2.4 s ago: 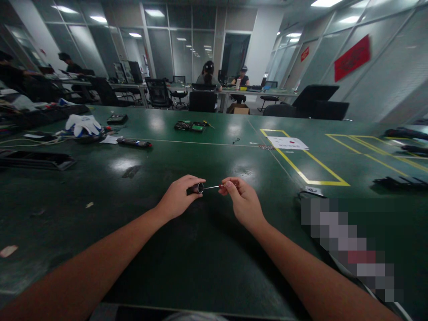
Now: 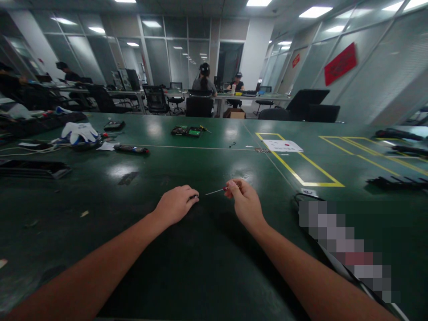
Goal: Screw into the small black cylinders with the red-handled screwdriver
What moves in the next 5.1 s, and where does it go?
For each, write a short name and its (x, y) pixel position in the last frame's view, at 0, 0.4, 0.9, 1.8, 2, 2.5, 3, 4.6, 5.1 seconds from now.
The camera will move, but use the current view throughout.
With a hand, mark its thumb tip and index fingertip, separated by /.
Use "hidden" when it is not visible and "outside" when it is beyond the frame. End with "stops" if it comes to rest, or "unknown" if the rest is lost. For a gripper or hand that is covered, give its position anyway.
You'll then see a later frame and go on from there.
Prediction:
small black cylinder with silver rim: (193, 197) (168, 177) (155, 177) (157, 179) (158, 179) (159, 179) (160, 180) hidden hidden
left hand: (197, 198)/(199, 198) (177, 172)/(179, 169) (154, 171)/(157, 166) (158, 175)/(160, 168) stops

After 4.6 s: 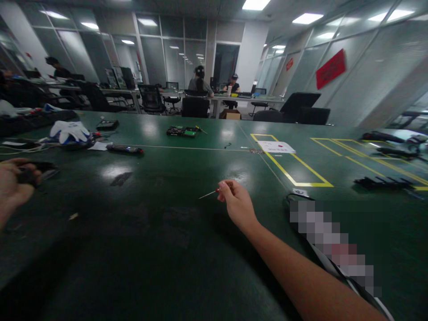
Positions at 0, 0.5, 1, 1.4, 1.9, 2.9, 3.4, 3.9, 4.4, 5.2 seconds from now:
red-handled screwdriver: (217, 191) (216, 191) (216, 188) (224, 197) (228, 186) (218, 194) (221, 185) (219, 188) (219, 189) (225, 183)
small black cylinder with silver rim: hidden hidden (52, 172) (175, 177) (198, 195) stops
right hand: (221, 182)/(218, 189) (219, 184)/(217, 189) (220, 183)/(217, 185) (225, 180)/(226, 192) (239, 175)/(234, 180) (225, 187)/(217, 193) (230, 179)/(226, 182) (226, 181)/(223, 184) (224, 184)/(220, 185) (233, 178)/(229, 179)

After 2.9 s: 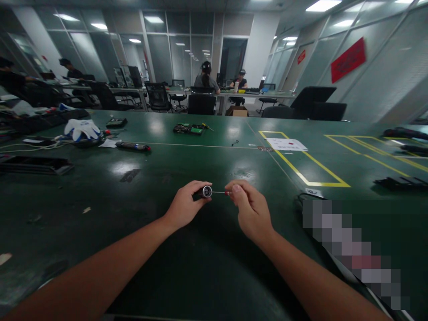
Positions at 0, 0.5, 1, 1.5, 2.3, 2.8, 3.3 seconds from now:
red-handled screwdriver: (227, 193) (230, 183) (228, 186) (228, 188) (234, 181) stops
left hand: (208, 198)/(212, 184) (207, 197)/(213, 184) (206, 197)/(210, 183) (205, 199)/(211, 186) (205, 198)/(212, 188) (219, 208)/(219, 197) (215, 202)/(214, 199)
right hand: (235, 185)/(226, 191) (239, 177)/(235, 180) (236, 179)/(232, 182) (233, 182)/(229, 183) (242, 176)/(238, 177) (240, 176)/(236, 177) (239, 177)/(235, 178)

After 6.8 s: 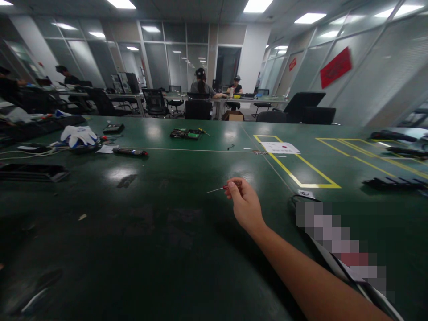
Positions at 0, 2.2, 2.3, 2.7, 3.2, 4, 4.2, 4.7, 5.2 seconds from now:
small black cylinder with silver rim: hidden hidden hidden (165, 171) (202, 196) (202, 197) (201, 196) (197, 195) (197, 195)
right hand: (230, 182)/(227, 184) (225, 188)/(221, 181) (224, 188)/(220, 182) (218, 191)/(217, 189) (219, 190)/(219, 192) (231, 184)/(227, 185) (232, 184)/(228, 185) (225, 191)/(219, 192) (229, 183)/(223, 186)

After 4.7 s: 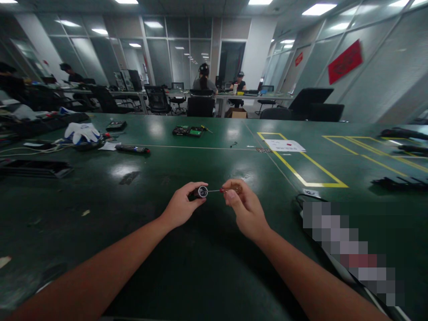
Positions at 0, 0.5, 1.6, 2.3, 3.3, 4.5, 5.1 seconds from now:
right hand: (228, 189)/(222, 190) (233, 181)/(227, 184) (234, 180)/(229, 182) (234, 180)/(228, 183) (232, 182)/(224, 189) (230, 179)/(227, 182) (232, 179)/(229, 183)

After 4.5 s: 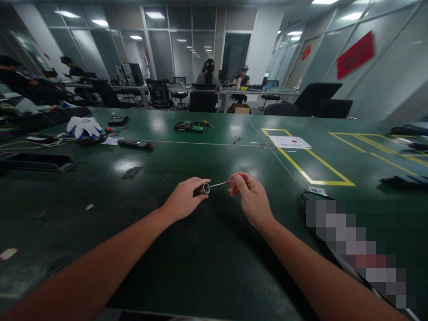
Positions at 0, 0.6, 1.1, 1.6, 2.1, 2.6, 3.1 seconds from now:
red-handled screwdriver: (227, 182) (227, 183) (228, 183) (226, 184) (229, 184) (237, 180) (240, 178)
left hand: (205, 195)/(212, 182) (206, 196)/(213, 182) (204, 196)/(211, 182) (204, 195)/(210, 182) (203, 192)/(211, 179) (204, 196)/(210, 184) (222, 202)/(223, 194)
right hand: (235, 175)/(231, 178) (236, 175)/(233, 179) (235, 175)/(233, 180) (234, 177)/(229, 181) (238, 174)/(234, 181) (246, 172)/(243, 178) (251, 170)/(247, 176)

